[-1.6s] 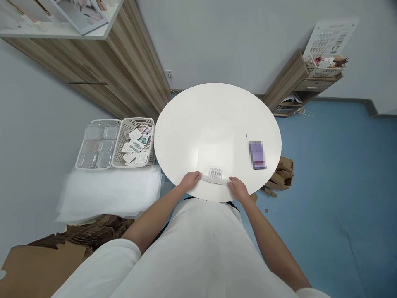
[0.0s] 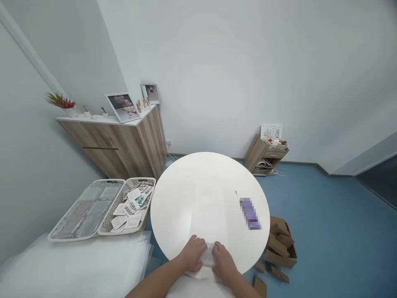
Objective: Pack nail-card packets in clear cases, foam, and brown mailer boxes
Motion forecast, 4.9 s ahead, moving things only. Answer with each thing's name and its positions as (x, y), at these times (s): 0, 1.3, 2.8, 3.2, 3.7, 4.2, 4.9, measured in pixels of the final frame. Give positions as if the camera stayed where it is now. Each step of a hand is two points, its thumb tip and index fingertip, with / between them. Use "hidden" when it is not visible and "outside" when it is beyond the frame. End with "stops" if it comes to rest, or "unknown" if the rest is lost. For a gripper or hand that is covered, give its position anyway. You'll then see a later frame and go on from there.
white foam wrapping sheet: (208, 232) (202, 227) (202, 224) (201, 230) stops
clear case with nail card: (209, 251) (203, 247) (204, 247) (203, 254) (201, 245) hidden hidden
left hand: (202, 267)/(207, 253) (192, 244)/(191, 247) (198, 257)/(201, 243) (197, 258)/(199, 255) (187, 241)/(186, 242) (195, 256)/(200, 239) (197, 254)/(200, 242)
right hand: (218, 271)/(211, 252) (213, 241)/(210, 242) (211, 258)/(209, 246) (208, 258)/(207, 255) (215, 244)/(212, 242) (207, 256)/(206, 241) (208, 255)/(205, 244)

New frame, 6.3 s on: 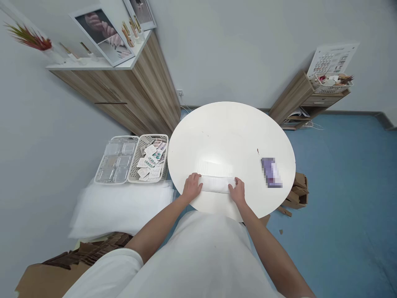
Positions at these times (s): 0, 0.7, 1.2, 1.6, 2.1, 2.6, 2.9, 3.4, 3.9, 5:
white foam wrapping sheet: (216, 179) (214, 178) (215, 176) (214, 177) (214, 180) (211, 182) (213, 184) (212, 184) (213, 184) (213, 191)
left hand: (202, 184)/(202, 178) (214, 199)/(218, 188) (217, 204)/(223, 191) (218, 203)/(225, 191) (205, 193)/(199, 182) (204, 191)/(198, 186) (208, 196)/(206, 195) (210, 194)/(211, 198) (209, 200)/(213, 191) (211, 200)/(212, 196)
right hand: (230, 185)/(235, 178) (227, 188)/(229, 184) (226, 190)/(226, 189) (224, 196)/(223, 186) (222, 196)/(223, 183) (219, 200)/(219, 187) (215, 203)/(215, 189) (212, 197)/(214, 189) (216, 201)/(214, 188) (217, 200)/(217, 200)

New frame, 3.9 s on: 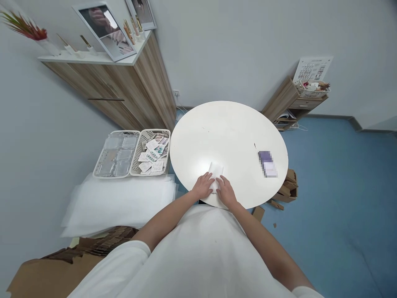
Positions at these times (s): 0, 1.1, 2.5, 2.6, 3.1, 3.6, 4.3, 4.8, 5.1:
white foam wrapping sheet: (215, 175) (216, 182) (215, 178) (212, 175) (184, 158) (178, 149) stops
left hand: (211, 191)/(215, 182) (214, 190)/(215, 186) (209, 183)/(208, 181) (206, 181)/(205, 180) (184, 167)/(179, 163) (181, 163)/(174, 155) (184, 169)/(177, 159) (184, 195)/(181, 187) (168, 216)/(166, 207)
right hand: (218, 191)/(216, 179) (220, 189)/(219, 189) (221, 184)/(219, 180) (218, 182)/(217, 178) (188, 162)/(190, 160) (180, 153)/(183, 151) (188, 165)/(190, 160) (191, 187)/(189, 184) (176, 200)/(175, 197)

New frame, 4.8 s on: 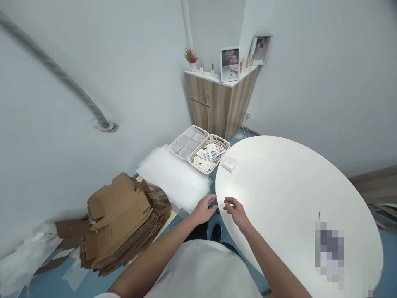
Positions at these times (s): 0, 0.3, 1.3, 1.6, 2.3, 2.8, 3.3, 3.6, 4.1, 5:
brown cardboard mailer box: (118, 215) (118, 215) (129, 211) (131, 209) (126, 207) (123, 207) (126, 206) (132, 205) (130, 202) (179, 189)
left hand: (217, 206)/(218, 197) (199, 212)/(200, 204) (138, 228)/(136, 218) (137, 229)/(138, 224) (122, 235)/(128, 228) (120, 240)/(125, 234) (102, 236)/(97, 229) (98, 241)/(91, 231) (104, 235)/(100, 227) (145, 212)/(148, 195)
right hand: (226, 203)/(225, 199) (211, 205)/(209, 201) (145, 215)/(141, 205) (146, 201)/(147, 197) (132, 230)/(138, 227) (129, 216)/(131, 202) (133, 210)/(137, 195) (134, 212)/(139, 197) (141, 208)/(147, 195) (203, 214)/(209, 200)

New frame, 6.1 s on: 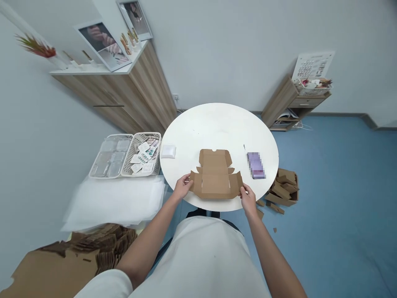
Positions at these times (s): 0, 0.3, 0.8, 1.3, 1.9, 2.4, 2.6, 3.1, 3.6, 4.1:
brown cardboard mailer box: (215, 175) (213, 171) (214, 168) (215, 167) (214, 166) (213, 169) (213, 172) (210, 175) (207, 175) (205, 176)
left hand: (193, 181)/(193, 174) (193, 176)/(193, 170) (193, 176)/(191, 168) (208, 196)/(208, 182) (209, 189)/(209, 177) (206, 191)/(208, 168) (204, 193)/(209, 171) (198, 199)/(199, 174) (188, 188)/(186, 179) (192, 187)/(190, 182)
right hand: (242, 188)/(240, 183) (238, 185)/(236, 179) (234, 184)/(238, 180) (231, 163)/(234, 158) (229, 161)/(226, 161) (230, 170)/(225, 170) (227, 175)/(226, 169) (218, 196)/(215, 177) (213, 196)/(212, 176) (210, 198)/(210, 177)

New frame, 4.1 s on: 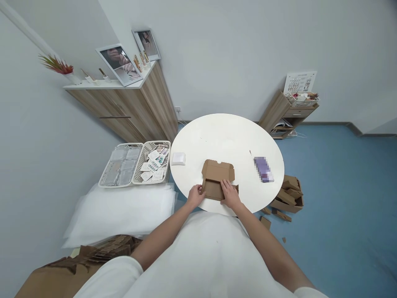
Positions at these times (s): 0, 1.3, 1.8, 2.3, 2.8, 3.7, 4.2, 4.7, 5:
brown cardboard mailer box: (216, 180) (217, 182) (217, 183) (218, 182) (219, 183) (221, 184) (223, 182) (228, 168) (229, 166)
left hand: (204, 192)/(202, 187) (203, 192)/(202, 188) (209, 206)/(208, 179) (212, 206)/(208, 180) (214, 207)/(209, 180) (216, 210)/(210, 183) (212, 202)/(205, 193) (220, 186)/(216, 180) (222, 185)/(218, 179)
right hand: (223, 203)/(221, 182) (221, 207)/(221, 183) (222, 207)/(221, 183) (233, 198)/(241, 185) (236, 194)/(239, 190) (234, 198)/(235, 198) (236, 197)/(238, 194) (243, 184)/(241, 180) (243, 183)/(241, 178)

